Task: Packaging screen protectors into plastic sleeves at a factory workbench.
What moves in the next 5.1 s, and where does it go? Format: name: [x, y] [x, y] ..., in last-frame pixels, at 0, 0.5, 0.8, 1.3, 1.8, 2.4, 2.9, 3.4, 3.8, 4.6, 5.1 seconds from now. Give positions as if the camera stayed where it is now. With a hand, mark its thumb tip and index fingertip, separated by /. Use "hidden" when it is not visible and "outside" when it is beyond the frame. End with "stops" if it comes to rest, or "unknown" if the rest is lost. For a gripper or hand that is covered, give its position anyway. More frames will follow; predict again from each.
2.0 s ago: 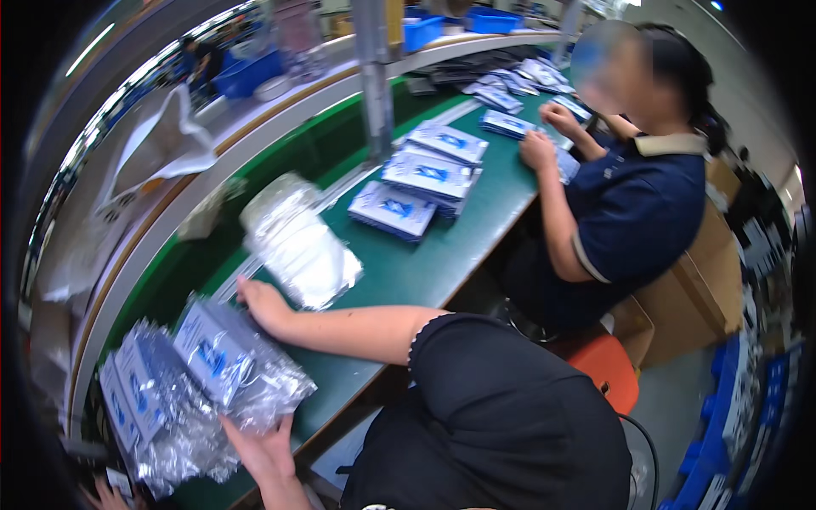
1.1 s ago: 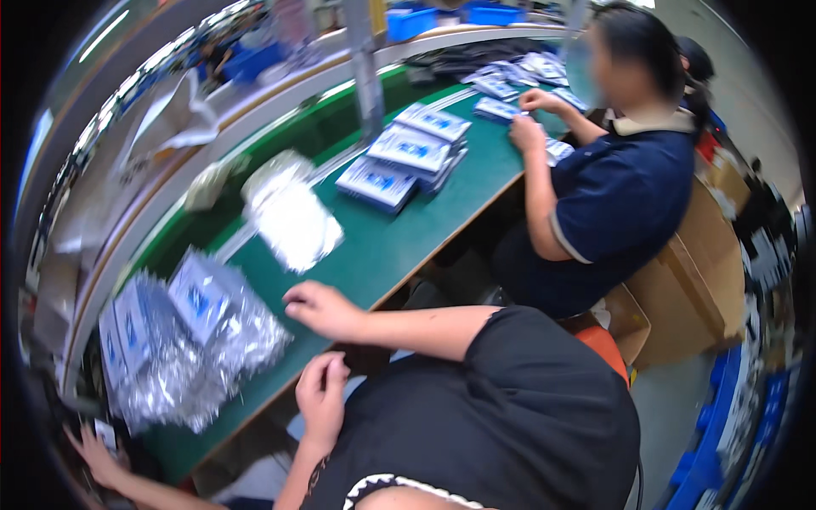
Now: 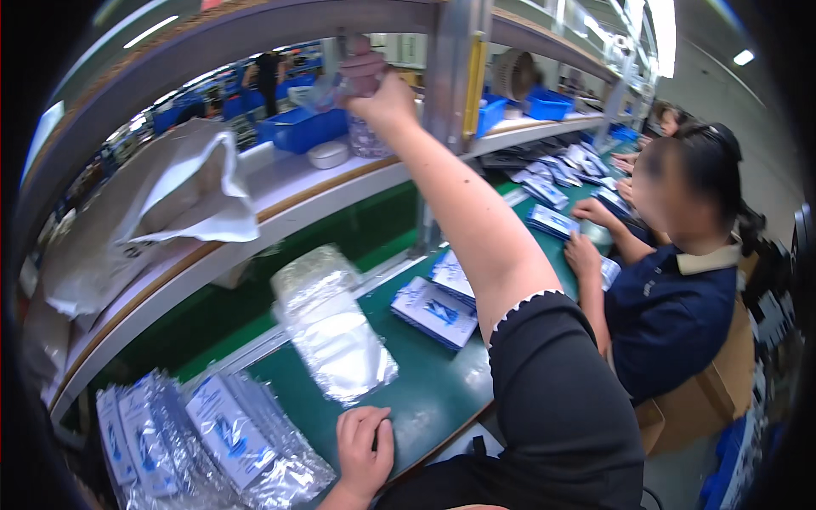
clear water bottle with pink lid: [366, 112] [481, 393] [455, 489] [478, 471] [471, 488] outside outside outside outside [436, 390] [433, 385]
pink bottle cap: [358, 45] [471, 396] [440, 497] [476, 497] outside [387, 479] [385, 476] [376, 465] [346, 450] [339, 507] [339, 482]
left hand: [386, 424]/[386, 414] [380, 478]/[352, 423] outside/[487, 448] [481, 506]/[480, 456] outside/[395, 483] [333, 453]/[369, 453] [331, 450]/[366, 446] [334, 441]/[357, 429] [337, 412]/[352, 400] [358, 466]/[359, 432] [359, 451]/[363, 416]
right hand: [340, 107]/[381, 70] [506, 442]/[458, 348] [494, 498]/[410, 485] [484, 494]/[438, 445] [494, 505]/[443, 465] outside outside outside outside [441, 422]/[431, 355] [439, 418]/[439, 349]

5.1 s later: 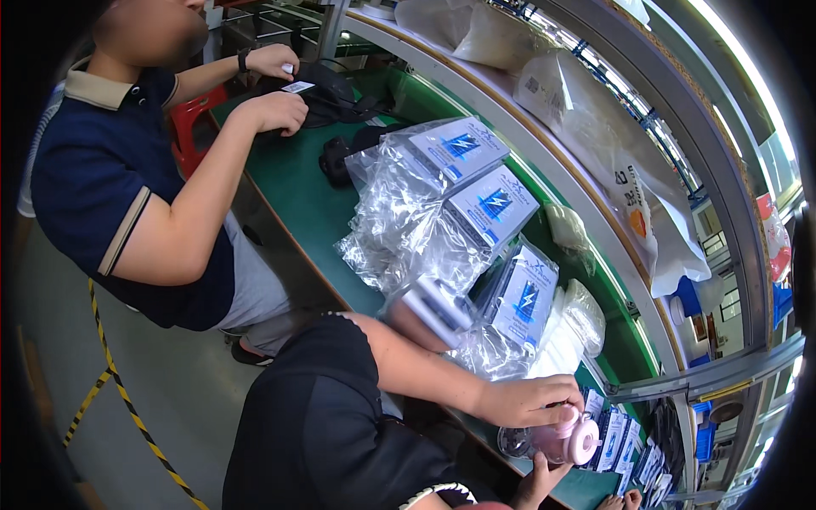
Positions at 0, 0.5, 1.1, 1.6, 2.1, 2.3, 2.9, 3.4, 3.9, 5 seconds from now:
clear water bottle with pink lid: [556, 440] [555, 438] [562, 444] [552, 466] [544, 491] [555, 493] [516, 479] [501, 464] [505, 464] [524, 445]
pink bottle cap: [567, 418] [553, 428] [557, 464] [584, 432] [583, 391] [581, 392] [584, 376] [570, 369] [573, 374] [596, 392]
left hand: [568, 419]/[577, 410] [557, 426]/[565, 419] [580, 457]/[566, 469] [592, 422]/[597, 426] [595, 358]/[596, 375] [596, 359]/[595, 374] [599, 346]/[599, 360] [587, 325]/[593, 336] [586, 343]/[581, 351] [600, 384]/[606, 379]
right hand: [538, 454]/[575, 435] [517, 448]/[552, 423] [520, 448]/[555, 425] [508, 486]/[551, 450] [558, 478]/[582, 461] [571, 481]/[594, 467] [516, 467]/[548, 448] [495, 455]/[518, 431] [495, 455]/[525, 428] [495, 472]/[536, 438]

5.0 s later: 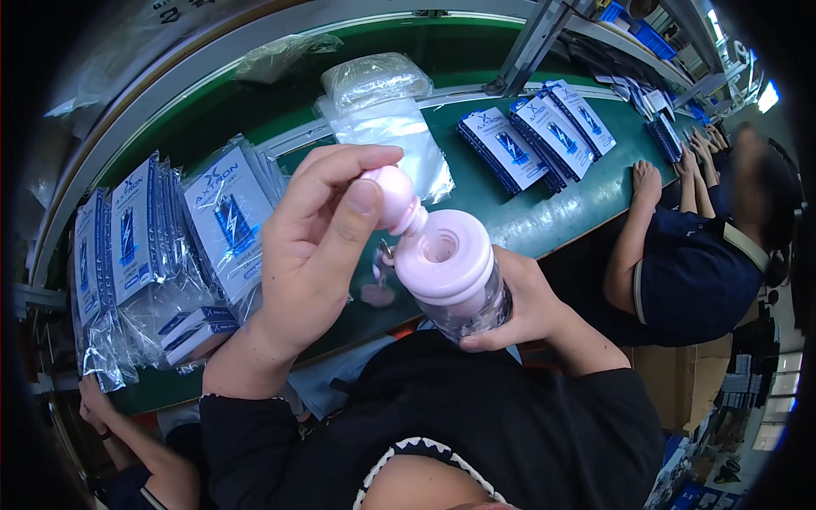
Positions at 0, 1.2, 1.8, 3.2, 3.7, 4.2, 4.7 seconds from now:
clear water bottle with pink lid: [456, 280] [468, 167] outside hidden hidden hidden hidden
pink bottle cap: [393, 200] [493, 43] hidden hidden hidden hidden hidden
small plastic-wrapped bundle of Axtron boxes: [198, 334] [198, 334] [198, 334] [198, 389] [456, 345] [473, 341] [453, 340]
left hand: [372, 194]/[392, 156] [355, 303]/[305, 92] [445, 355]/[440, 344] [443, 490]/[407, 471] [464, 361]/[449, 321] [473, 332]/[457, 298] [402, 323]/[437, 302]
right hand: [464, 342]/[461, 256] [513, 229]/[453, 132] outside [261, 389]/[206, 350] [479, 314]/[469, 295] [477, 387]/[464, 337] [464, 373]/[445, 336]

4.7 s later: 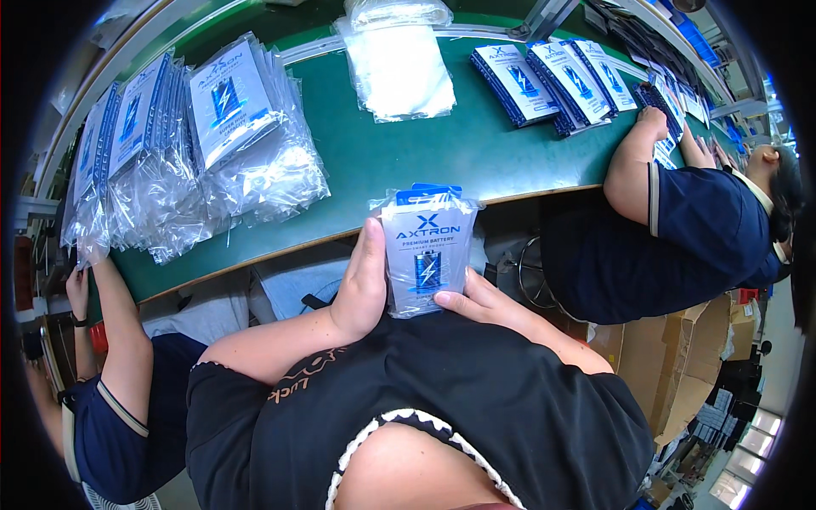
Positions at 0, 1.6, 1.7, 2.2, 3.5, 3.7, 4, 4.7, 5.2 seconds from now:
small plastic-wrapped bundle of Axtron boxes: [427, 252] [227, 81] [228, 82] hidden [258, 56] [272, 43] [284, 35] [267, 52] [145, 84]
left hand: [372, 218]/[417, 209] [214, 154]/[208, 122] [215, 155]/[209, 122] [205, 171]/[200, 129] [220, 161]/[208, 119] [231, 160]/[218, 123] [231, 163]/[217, 131] [242, 167]/[207, 131] [68, 202]/[54, 189]
right hand: [435, 295]/[424, 256] [271, 55]/[286, 94] [278, 50]/[286, 93] [337, 42]/[318, 59] [284, 46]/[289, 67] [302, 33]/[296, 60] [326, 24]/[303, 49] [298, 47]/[296, 46] [158, 77]/[172, 77]

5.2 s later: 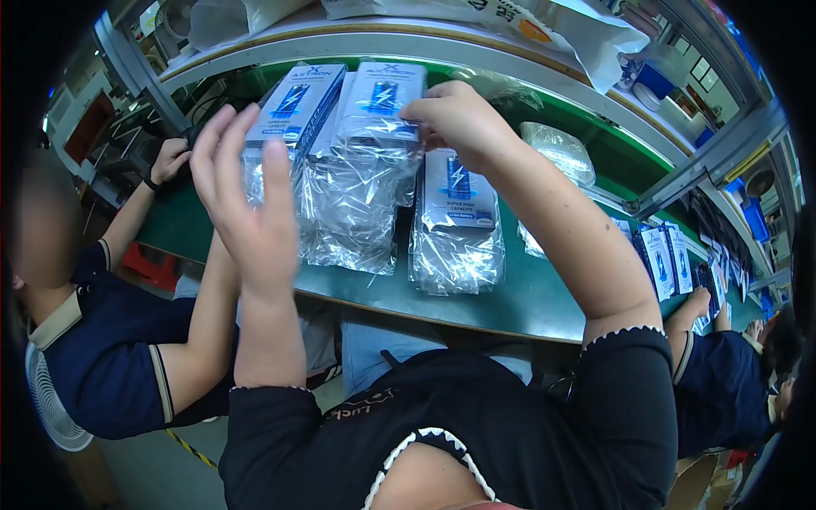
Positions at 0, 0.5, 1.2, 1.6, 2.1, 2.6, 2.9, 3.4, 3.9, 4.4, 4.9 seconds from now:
small plastic-wrapped bundle of Axtron boxes: [381, 102] [340, 111] hidden hidden hidden hidden hidden hidden hidden hidden hidden
large double pile of sleeved Axtron packages: [331, 166] [331, 166] [331, 166] [331, 166] [328, 152] [311, 152] [323, 158] [285, 166] [294, 161] [264, 165] [264, 165]
left hand: [272, 146]/[248, 112] [259, 90]/[253, 92] [203, 217]/[203, 202] [234, 203]/[241, 190] [246, 195]/[259, 184] [267, 190]/[274, 184] [277, 198]/[284, 193] [262, 193]/[257, 183] [244, 188]/[257, 180] [199, 233]/[205, 214] [320, 331]/[318, 277]
right hand: [401, 109]/[405, 117] [358, 109]/[387, 91] [407, 352]/[398, 329] [351, 288]/[362, 258] [321, 250]/[349, 209] [350, 215]/[380, 185] [393, 215]/[378, 203] [345, 201]/[334, 187] [359, 216]/[360, 207] [461, 450]/[388, 449] [703, 270]/[654, 222]

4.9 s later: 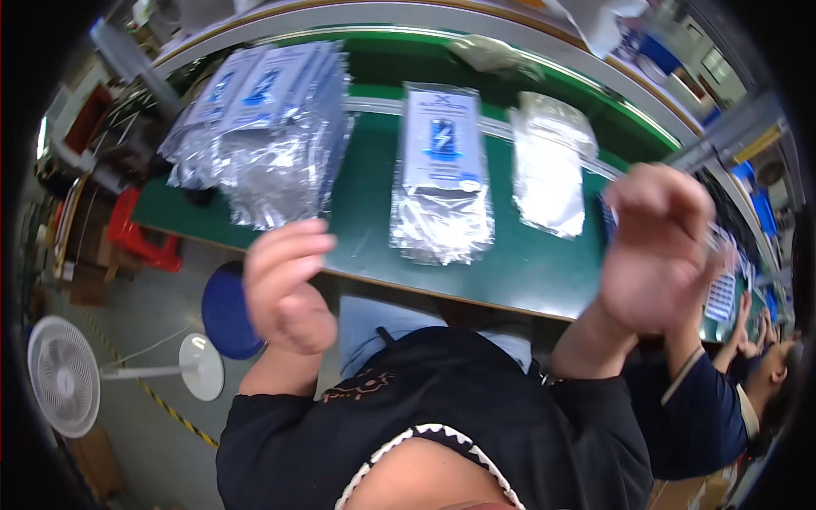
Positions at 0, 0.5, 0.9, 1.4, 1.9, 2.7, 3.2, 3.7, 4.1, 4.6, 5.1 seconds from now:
stack of sleeved Axtron packages: [441, 172] [426, 168] [403, 159] [410, 158] [414, 154] [428, 154] [427, 157] [424, 158] [418, 160] [373, 159] [372, 148]
left hand: [297, 288]/[299, 231] [374, 151]/[428, 153] [373, 165]/[374, 127] [399, 192]/[381, 149] [427, 199]/[398, 124] [428, 183]/[425, 146] [427, 182]/[423, 143] [427, 185]/[420, 145] [368, 172]/[359, 151] [313, 187]/[345, 172] [327, 177]/[350, 163]
right hand: [719, 251]/[666, 190] [468, 159]/[429, 159] [433, 177]/[458, 134] [428, 198]/[446, 152] [454, 90]/[466, 72] [442, 78]/[448, 85] [471, 81]/[463, 86] [471, 98]/[468, 98] [477, 136]/[429, 159] [422, 133]/[389, 145] [424, 151]/[392, 155]

